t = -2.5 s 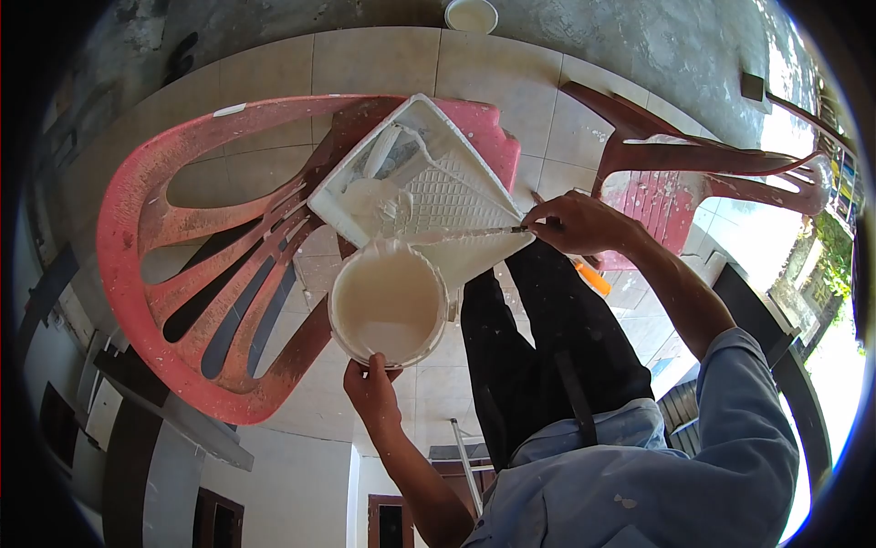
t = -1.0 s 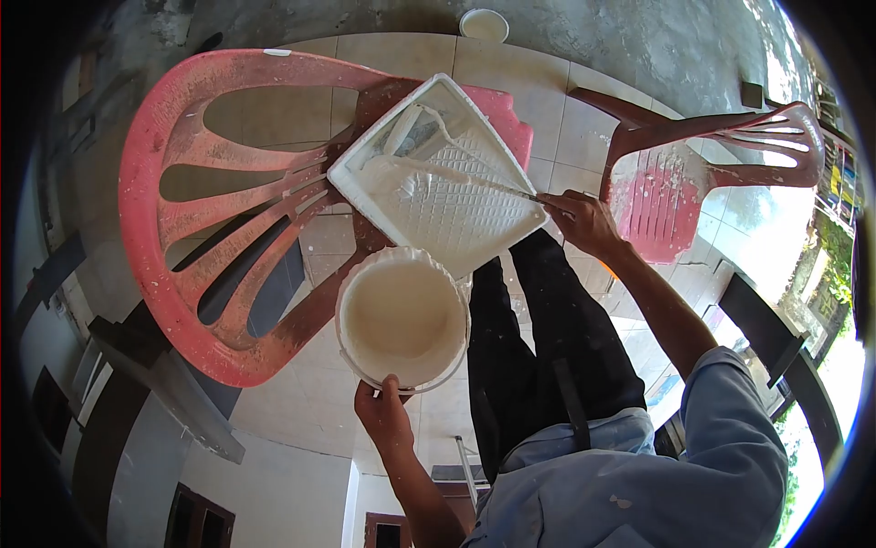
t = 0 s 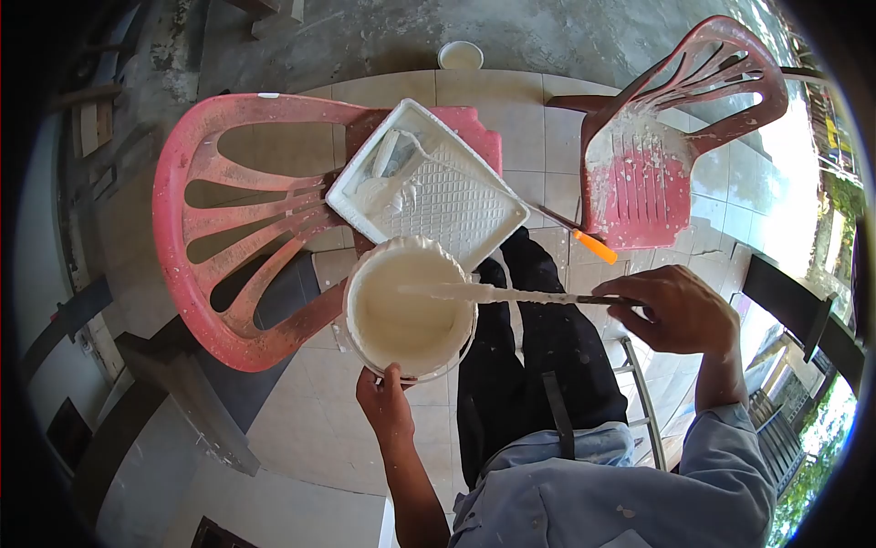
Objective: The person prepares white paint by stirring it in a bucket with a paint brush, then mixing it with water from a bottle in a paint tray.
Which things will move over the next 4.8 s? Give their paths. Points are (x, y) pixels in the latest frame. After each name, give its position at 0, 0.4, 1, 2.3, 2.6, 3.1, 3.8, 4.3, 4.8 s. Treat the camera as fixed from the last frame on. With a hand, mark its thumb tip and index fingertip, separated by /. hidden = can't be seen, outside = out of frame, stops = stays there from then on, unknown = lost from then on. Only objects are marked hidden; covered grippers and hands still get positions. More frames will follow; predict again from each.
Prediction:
white paint bucket: (409, 310) (413, 279) (596, 231) (659, 170) stops
thin black-handled stirring brush: (520, 296) (462, 302) (620, 291) (697, 219) stops
clear water bottle with blue label: hidden hidden hidden (673, 213) (670, 217) (671, 220) (725, 353) (693, 407) (542, 309)
left hand: (393, 365)/(392, 353) (394, 336)/(394, 323) (585, 265)/(573, 254) (660, 171)/(649, 166) (659, 173)/(644, 175) (633, 251)/(627, 257) (534, 329)/(528, 322) (605, 404)/(619, 315) (552, 334)/(507, 254)
right hand: (615, 311)/(602, 296) (556, 357)/(524, 331) (718, 345)/(715, 314) (673, 220)/(680, 221) (672, 223)/(678, 223) (671, 228)/(678, 229) (724, 375)/(733, 363) (699, 460)/(713, 434) (577, 376)/(562, 337)

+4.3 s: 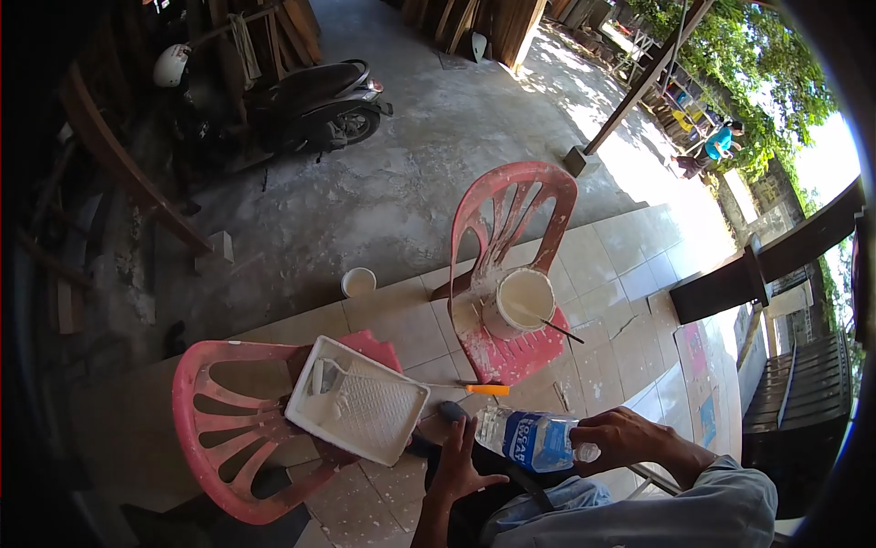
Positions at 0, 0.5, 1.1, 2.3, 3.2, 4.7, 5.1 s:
clear water bottle with blue label: (534, 440) (409, 431) (382, 431) (368, 434) stops
left hand: (507, 478)/(473, 419) (440, 449)/(395, 414) (411, 448)/(383, 432) (382, 440)/(374, 436) stops
right hand: (576, 468)/(572, 446) (415, 447)/(396, 430) (396, 455)/(366, 403) (365, 445)/(356, 414) stops

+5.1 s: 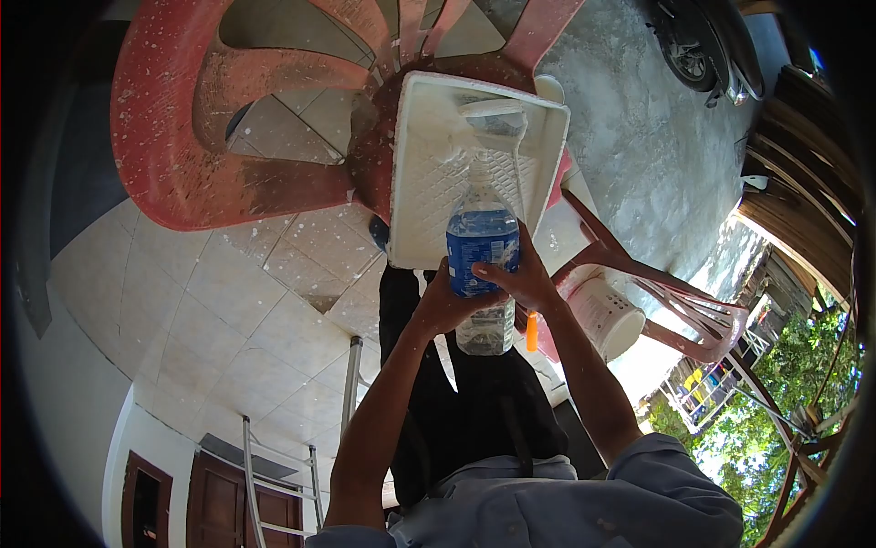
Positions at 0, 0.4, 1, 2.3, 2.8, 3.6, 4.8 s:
clear water bottle with blue label: (483, 256) (481, 256) (473, 256) (509, 270) (513, 272) (490, 264) (503, 264)
left hand: (503, 301)/(473, 254) (502, 301)/(472, 254) (496, 300)/(472, 254) (527, 308)/(498, 264) (531, 312)/(504, 267) (510, 307)/(491, 266) (519, 302)/(497, 260)
right hand: (476, 269)/(499, 218) (474, 270)/(500, 217) (467, 272)/(497, 214) (505, 275)/(528, 231) unknown

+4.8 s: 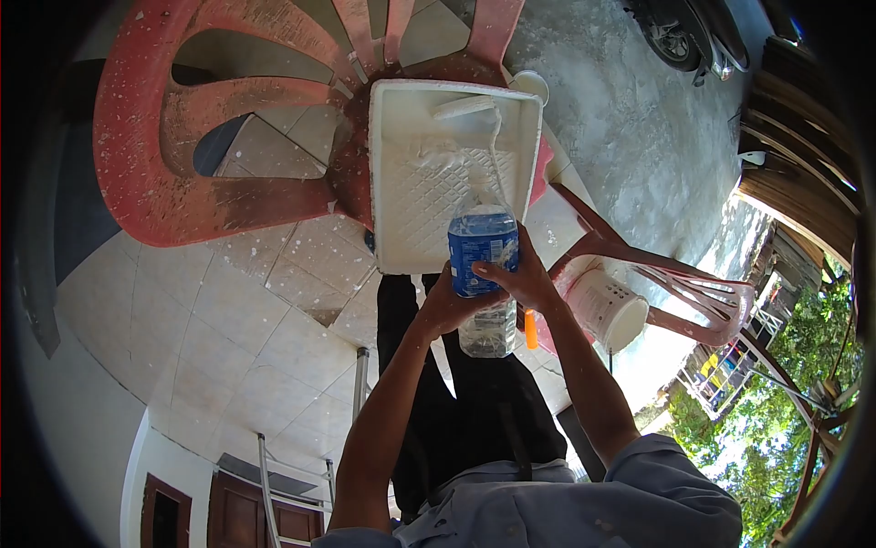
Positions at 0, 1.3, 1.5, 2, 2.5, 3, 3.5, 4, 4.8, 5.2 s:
clear water bottle with blue label: (483, 260) (499, 259) (499, 259) (493, 262) (485, 312) (497, 363) (514, 392) (537, 393) (524, 357) hidden
left hand: (502, 297)/(480, 258) (513, 299)/(489, 258) (514, 300)/(492, 258) (502, 307)/(482, 256) (476, 356)/(462, 272) (464, 380)/(466, 313) (469, 399)/(501, 345) (420, 290)/(378, 260) (412, 206)/(361, 202) (403, 179)/(380, 176)
right hand: (477, 268)/(500, 220) (494, 263)/(515, 227) (494, 263)/(515, 228) (485, 276)/(513, 227) (491, 355)/(537, 274) (520, 399)/(547, 377) (528, 438)/(545, 431) (531, 419)/(541, 414) (531, 350)/(538, 352) (527, 343)/(537, 340)

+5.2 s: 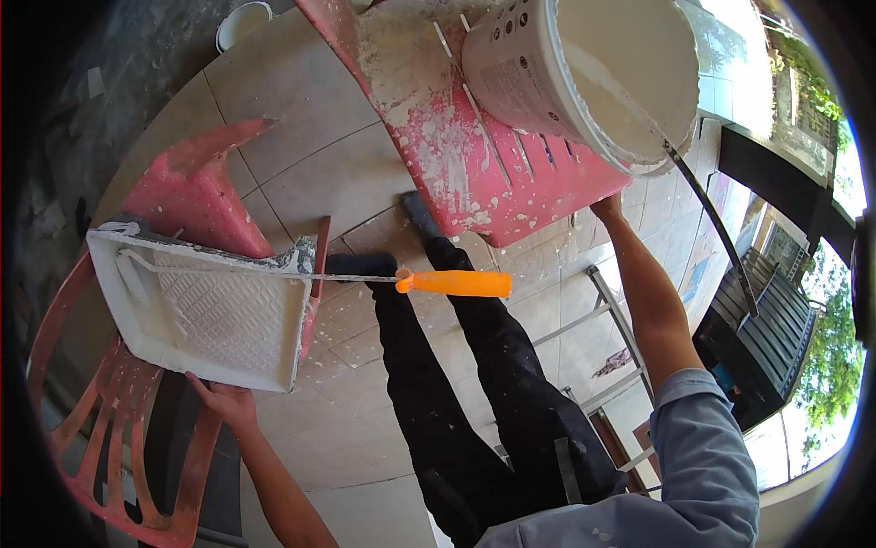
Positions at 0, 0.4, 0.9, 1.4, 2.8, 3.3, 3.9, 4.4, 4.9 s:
white paint tray: (205, 311) (210, 297) (205, 284) (205, 347) hidden hidden hidden hidden hidden
paint roller with orange handle: (312, 277) (312, 277) (278, 237) (238, 392) hidden hidden hidden hidden hidden
left hand: (187, 377)/(205, 352) (182, 368)/(203, 340) (190, 360)/(212, 341) (205, 429)/(225, 399) unknown
right hand: (578, 184)/(589, 165) (570, 253)/(578, 244) (398, 327)/(382, 283) outside unknown

